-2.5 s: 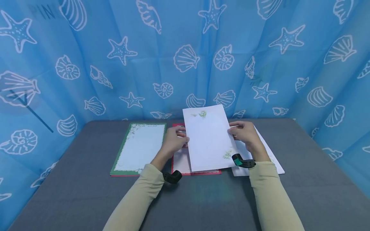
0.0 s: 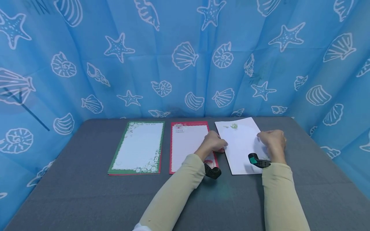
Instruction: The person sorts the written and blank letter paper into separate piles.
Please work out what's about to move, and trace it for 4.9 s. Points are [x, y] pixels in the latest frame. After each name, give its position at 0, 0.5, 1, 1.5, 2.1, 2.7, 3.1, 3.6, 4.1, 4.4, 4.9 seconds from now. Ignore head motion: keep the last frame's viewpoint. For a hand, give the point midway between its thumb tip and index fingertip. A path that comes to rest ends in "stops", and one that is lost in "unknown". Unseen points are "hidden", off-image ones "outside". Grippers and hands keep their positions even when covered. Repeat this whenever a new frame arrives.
red-bordered letter paper: [192, 144] [192, 144] [192, 144] [192, 144] [192, 144] [192, 144] [192, 144] [192, 146] [192, 144] [193, 139] [191, 133]
left hand: [228, 145] [227, 144] [216, 135] [194, 131] [177, 130] [175, 137] [176, 139] [177, 142] [176, 137] [175, 133] [175, 129]
right hand: [266, 137] [264, 135] [255, 132] [238, 129] [226, 131] [218, 137] [215, 139] [214, 139] [214, 135] [217, 132] [216, 129]

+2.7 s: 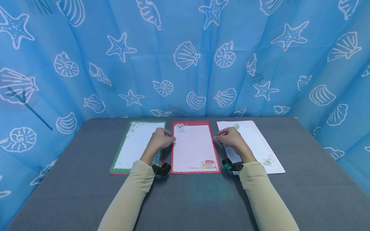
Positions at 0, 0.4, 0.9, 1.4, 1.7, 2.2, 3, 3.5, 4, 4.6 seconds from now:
red-bordered letter paper: [194, 146] [194, 146] [193, 146] [193, 145] [194, 139] [192, 133] [190, 127] [183, 127] [168, 131] [148, 137]
left hand: [177, 136] [177, 139] [178, 142] [177, 137] [177, 133] [177, 129] [173, 123] [166, 122] [151, 124] [133, 129]
right hand: [220, 137] [217, 139] [215, 139] [216, 135] [218, 132] [218, 129] [217, 123] [210, 124] [194, 126] [174, 134]

